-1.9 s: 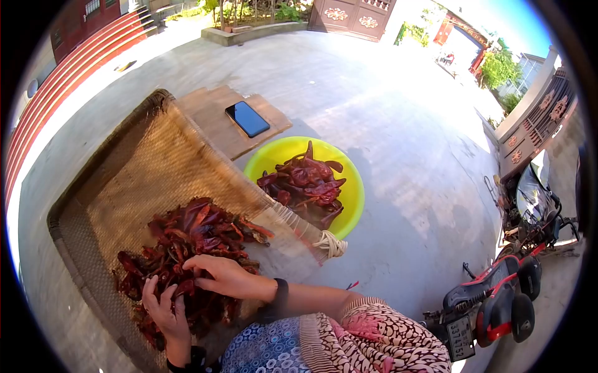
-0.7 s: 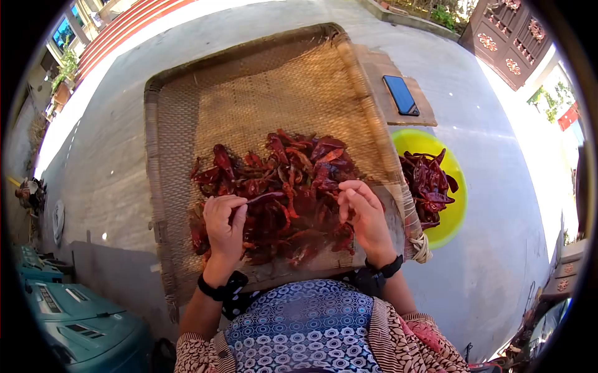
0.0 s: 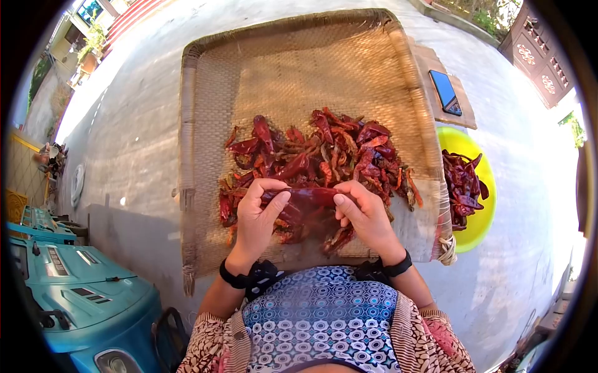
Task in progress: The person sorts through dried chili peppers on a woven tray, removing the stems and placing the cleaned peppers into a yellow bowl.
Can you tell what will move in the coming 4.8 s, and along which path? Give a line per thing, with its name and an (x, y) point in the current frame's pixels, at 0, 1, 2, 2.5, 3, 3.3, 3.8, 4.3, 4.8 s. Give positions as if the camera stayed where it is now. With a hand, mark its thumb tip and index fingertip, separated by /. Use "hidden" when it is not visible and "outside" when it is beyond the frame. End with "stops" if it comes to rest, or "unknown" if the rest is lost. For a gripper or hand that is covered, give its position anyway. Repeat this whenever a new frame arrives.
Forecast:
broad dark red dried chili: (304, 199) (314, 209) (327, 217) hidden hidden hidden hidden hidden hidden
dark red dried chili: (294, 166) (294, 166) (294, 166) (294, 166) (287, 184) (304, 226) (320, 243) hidden hidden
long dark red dried chili: (263, 132) (263, 132) (263, 132) (263, 132) (263, 132) (263, 132) (263, 132) (263, 132) (251, 124)
glossy maroon dried chili: (245, 146) (245, 146) (245, 146) (245, 146) (245, 146) (245, 146) (245, 146) (253, 157) (264, 171)
left hand: (286, 194)/(285, 186) (305, 211)/(309, 181) (319, 226)/(319, 204) (295, 191)/(297, 172) (300, 185)/(295, 168) (308, 208)/(312, 192) (314, 218)/(314, 198) (249, 152)/(264, 130) (248, 142)/(259, 131)
right hand: (336, 198)/(332, 193) (336, 209)/(332, 218) (342, 216)/(341, 215) (443, 181)/(430, 172) (349, 211)/(344, 208) (343, 212)/(341, 204) (355, 213)/(351, 213) (438, 187)/(432, 175) (408, 190)/(405, 183)

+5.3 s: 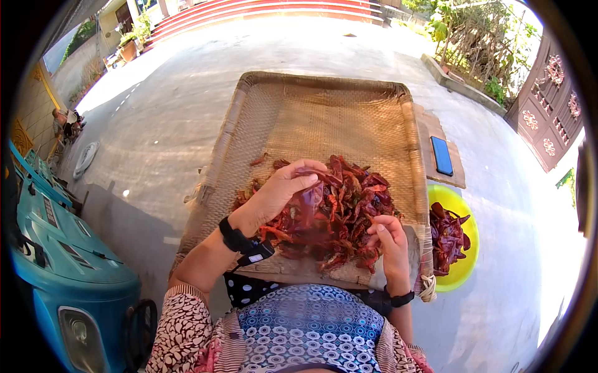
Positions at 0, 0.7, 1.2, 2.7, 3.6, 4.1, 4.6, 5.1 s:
long dark red dried chili: (311, 189) (363, 208) hidden hidden hidden hidden hidden hidden
glossy maroon dried chili: (301, 204) (334, 237) (337, 234) hidden hidden hidden hidden hidden
plump dark red dried chili: hidden hidden hidden hidden (324, 216) (373, 216) hidden hidden
flat dark red dried chili: hidden hidden hidden hidden (320, 230) (334, 241) (337, 246) (351, 242)
left hand: (316, 176)/(325, 169) (328, 219)/(334, 210) (326, 226)/(331, 219) (282, 188)/(280, 173) (316, 221)/(317, 216) (325, 237)/(327, 230) (330, 248)/(335, 237) (331, 249)/(335, 238)
right hand: (381, 225)/(377, 219) (375, 224)/(367, 227) (352, 244)/(352, 237) (385, 227)/(379, 222) (350, 234)/(350, 221) (388, 225)/(383, 223) (347, 245)/(342, 243) (369, 239)/(363, 241)

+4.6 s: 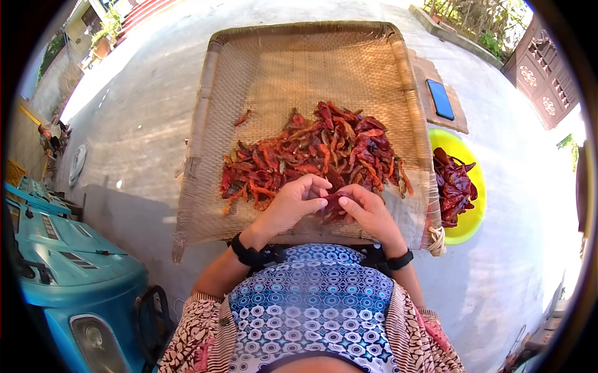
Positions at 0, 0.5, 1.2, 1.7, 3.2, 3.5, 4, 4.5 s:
flat dark red dried chili: (334, 200) (349, 193) hidden hidden hidden hidden hidden hidden
smooth maroon dried chili: hidden hidden hidden hidden (312, 182) (323, 187) (307, 177) (348, 184)
left hand: (326, 202)/(330, 189) (327, 202)/(330, 190) (324, 199)/(324, 184) (307, 186)/(310, 175) (293, 170)/(299, 163) (304, 178)/(311, 172) (285, 169)/(289, 163) (313, 187)/(318, 181)
right hand: (344, 197)/(339, 196) (369, 189)/(363, 191) (345, 193)/(348, 178) (347, 192)/(349, 188) (407, 174)/(394, 167) (331, 199)/(329, 189) (338, 198)/(336, 191) (357, 187)/(354, 184)

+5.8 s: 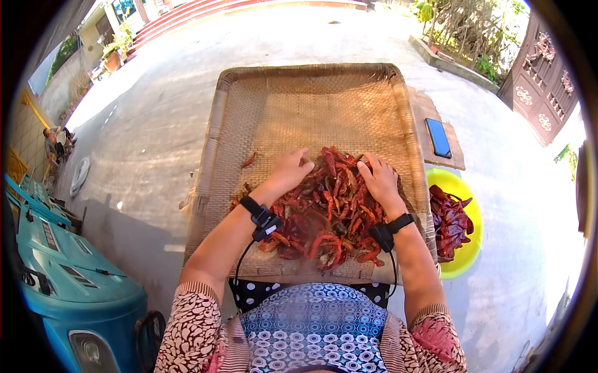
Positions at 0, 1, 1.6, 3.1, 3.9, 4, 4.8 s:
slender maroon dried chili: hidden (322, 202) (307, 208) (345, 238) hidden hidden hidden
left hand: (311, 165)/(304, 151) (320, 212)/(327, 193) (313, 235)/(312, 212) (333, 247)/(335, 237) (331, 238)/(327, 229) (329, 234)/(324, 228) (312, 218)/(310, 208)
right hand: (360, 165)/(367, 156) (331, 219)/(332, 205) (322, 235)/(320, 225) (363, 230)/(357, 229) (353, 243)/(354, 234) (352, 245)/(353, 234) (399, 225)/(394, 220)

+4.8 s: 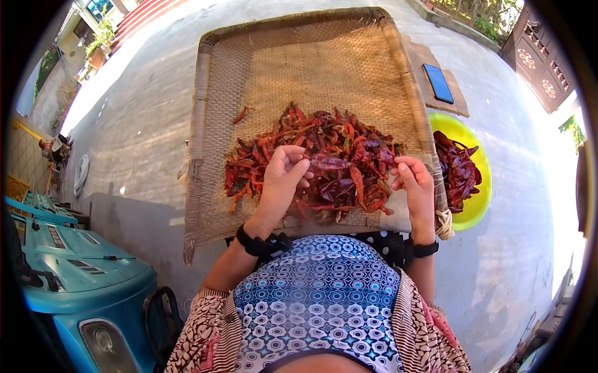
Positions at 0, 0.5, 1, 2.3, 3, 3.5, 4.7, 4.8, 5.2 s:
tapered maroon dried chili: (329, 163) (347, 182) hidden hidden hidden hidden hidden hidden hidden
wide maroon dried chili: (335, 188) (333, 189) (330, 190) (382, 163) hidden hidden hidden hidden hidden
small dark red dried chili: hidden hidden hidden hidden hidden hidden (350, 185) (347, 189) (340, 192)
left hand: (306, 161)/(303, 151) (330, 179)/(333, 172) (324, 198)/(326, 184) (339, 206)/(343, 192) (340, 217)/(345, 209) (337, 219)/(342, 210) (338, 216)/(342, 207) (338, 212)/(340, 203) (335, 201)/(332, 190)
right hand: (403, 165)/(397, 160) (356, 189)/(353, 185) (449, 163)/(439, 154) (403, 167)/(398, 163) (358, 177)/(358, 167) (346, 185)/(345, 166) (356, 191)/(351, 171) (350, 195)/(345, 175) (345, 199)/(338, 178)

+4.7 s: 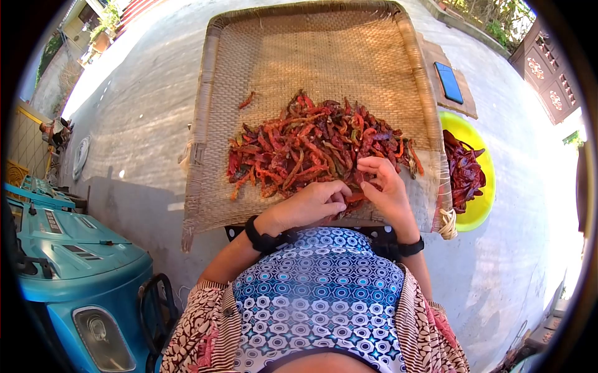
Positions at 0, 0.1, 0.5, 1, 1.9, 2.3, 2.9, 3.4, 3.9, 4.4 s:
small dark red dried chili: (359, 177) (355, 181) (348, 184) (345, 186) (343, 191) (344, 194) hidden hidden hidden hidden
left hand: (345, 208)/(348, 200) (345, 205)/(347, 195) (342, 193)/(339, 181) (339, 191)/(338, 183) (341, 192)/(339, 189) (338, 196)/(339, 191) (336, 198)/(336, 194) (335, 197)/(336, 193) (335, 197)/(335, 193) (339, 210)/(339, 197)
right hand: (365, 184)/(361, 163) (358, 187)/(354, 167) (353, 191)/(347, 170) (349, 193)/(346, 171) (348, 190)/(344, 177) (349, 187)/(344, 177) (356, 177)/(350, 173) stops

